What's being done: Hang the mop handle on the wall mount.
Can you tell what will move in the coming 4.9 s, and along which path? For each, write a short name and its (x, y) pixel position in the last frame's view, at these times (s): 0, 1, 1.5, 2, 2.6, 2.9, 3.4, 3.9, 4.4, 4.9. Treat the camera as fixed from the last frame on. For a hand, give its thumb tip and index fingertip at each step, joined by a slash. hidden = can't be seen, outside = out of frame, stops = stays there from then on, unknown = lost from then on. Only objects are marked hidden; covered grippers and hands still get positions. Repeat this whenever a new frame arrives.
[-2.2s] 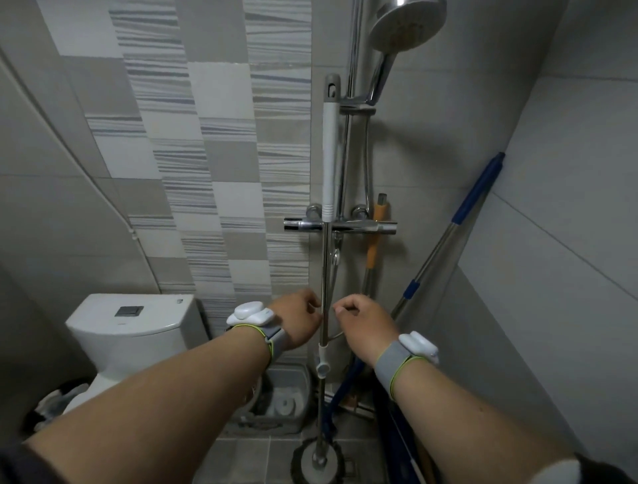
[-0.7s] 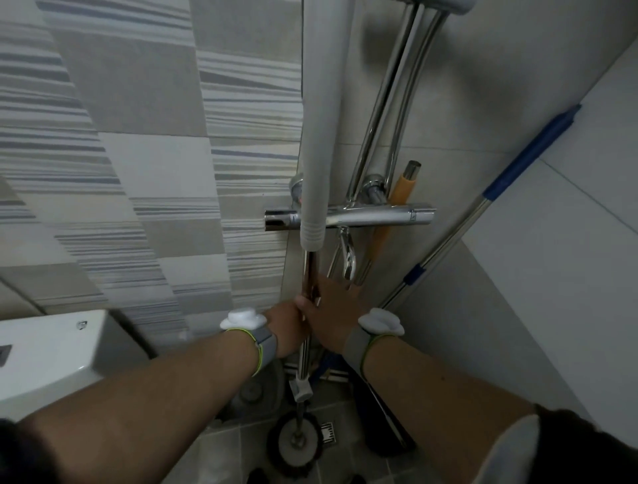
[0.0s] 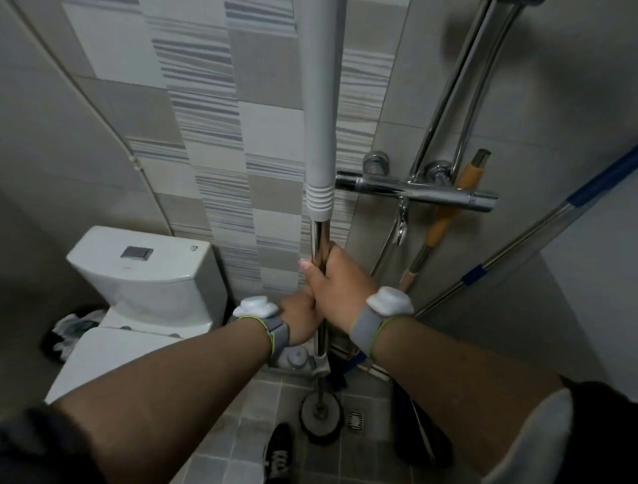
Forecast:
white-handled spin mop: (321, 279) (207, 306) (198, 297) (184, 258) (178, 246) (168, 224) (213, 168) (235, 130) (248, 149) (271, 167)
left hand: (319, 305)/(317, 305) (200, 335)/(208, 329) (198, 336)/(206, 328) (190, 325)/(198, 323) (190, 301)/(190, 297) (187, 259)/(184, 260) (231, 209)/(231, 211) (247, 184)/(247, 183) (245, 196)/(244, 196) (259, 191)/(261, 196)
right hand: (300, 257)/(313, 265) (183, 304)/(195, 299) (167, 298)/(175, 299) (125, 256)/(149, 254) (130, 222)/(146, 226) (116, 164)/(137, 173) (176, 113)/(193, 118) (210, 95)/(222, 103) (225, 131)/(235, 136) (259, 151)/(266, 155)

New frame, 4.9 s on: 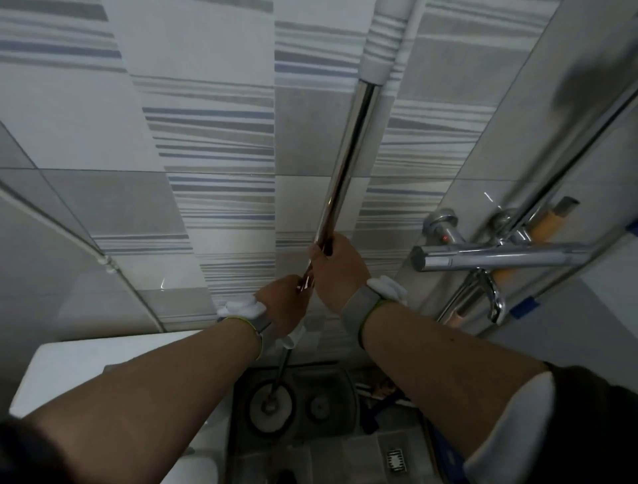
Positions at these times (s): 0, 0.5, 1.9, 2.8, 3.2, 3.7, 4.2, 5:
white-handled spin mop: (319, 250) (382, 262) (410, 278) stops
blue-handled mop: (526, 304) (526, 304) (526, 304) (539, 298) (527, 302) (512, 306) (515, 347) (539, 382)
left hand: (309, 284)/(305, 284) (360, 276)/(369, 264) (531, 365)/(525, 341) (568, 315)/(560, 300) (576, 324)/(567, 310) (570, 337)/(556, 318) (579, 379)/(561, 352) (568, 429)/(549, 425)
right hand: (313, 240)/(316, 240) (367, 256)/(386, 251) (533, 349)/(544, 356) (575, 302)/(569, 302) (580, 285)/(579, 278) (559, 278)/(553, 278) (551, 335)/(550, 339) (605, 425)/(614, 416)

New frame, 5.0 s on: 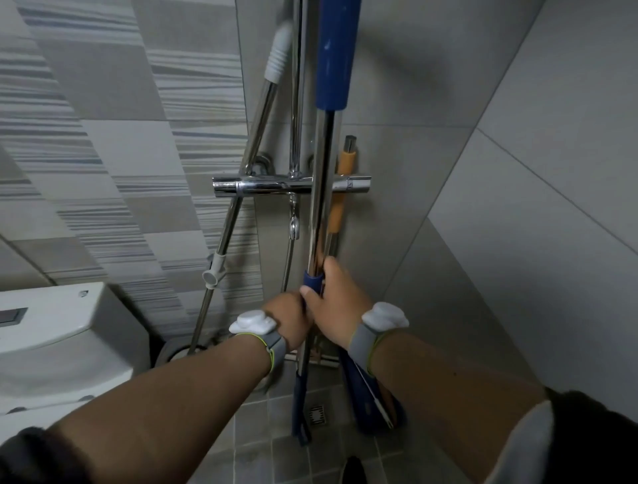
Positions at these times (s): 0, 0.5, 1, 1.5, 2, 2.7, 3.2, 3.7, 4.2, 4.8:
blue-handled mop: (314, 279) (343, 230) (421, 192) (496, 160) (488, 153) (460, 186) (454, 194) stops
orange-handled sponge mop: (333, 245) (333, 245) (333, 245) (333, 245) (333, 245) (333, 245) (333, 245) (340, 246) (355, 242) (387, 246)
left hand: (311, 303)/(308, 306) (339, 284)/(332, 281) (369, 275)/(372, 240) (413, 230)/(423, 195) (419, 211)/(422, 190) (411, 219)/(412, 197) (386, 224)/(386, 204) (347, 236)/(345, 215) (354, 247)/(350, 224) (376, 246)/(370, 224)
right hand: (300, 281)/(312, 276) (327, 232)/(342, 228) (377, 197)/(396, 196) (429, 176)/(442, 172) (426, 181)/(432, 176) (427, 211)/(427, 218) (388, 228)/(396, 228) (331, 223)/(337, 224) (348, 208)/(350, 215) (378, 200)/(385, 209)

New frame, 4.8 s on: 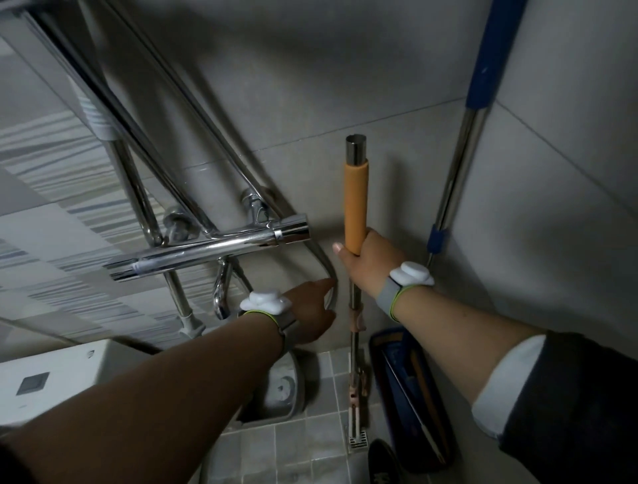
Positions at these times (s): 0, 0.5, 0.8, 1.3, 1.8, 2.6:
orange-handled sponge mop: (356, 304) (337, 345) (325, 347) (356, 341) (400, 337) (464, 329)
left hand: (336, 310)/(333, 271) (324, 351)/(332, 305) (325, 371)/(334, 329) (364, 342)/(375, 324) (389, 317)/(397, 292) (438, 308)/(446, 267)
right hand: (334, 242)/(351, 249) (312, 279)/(336, 276) (304, 266)/(335, 252) (337, 243)/(372, 224) (386, 274)/(408, 262) (477, 277)/(471, 318)

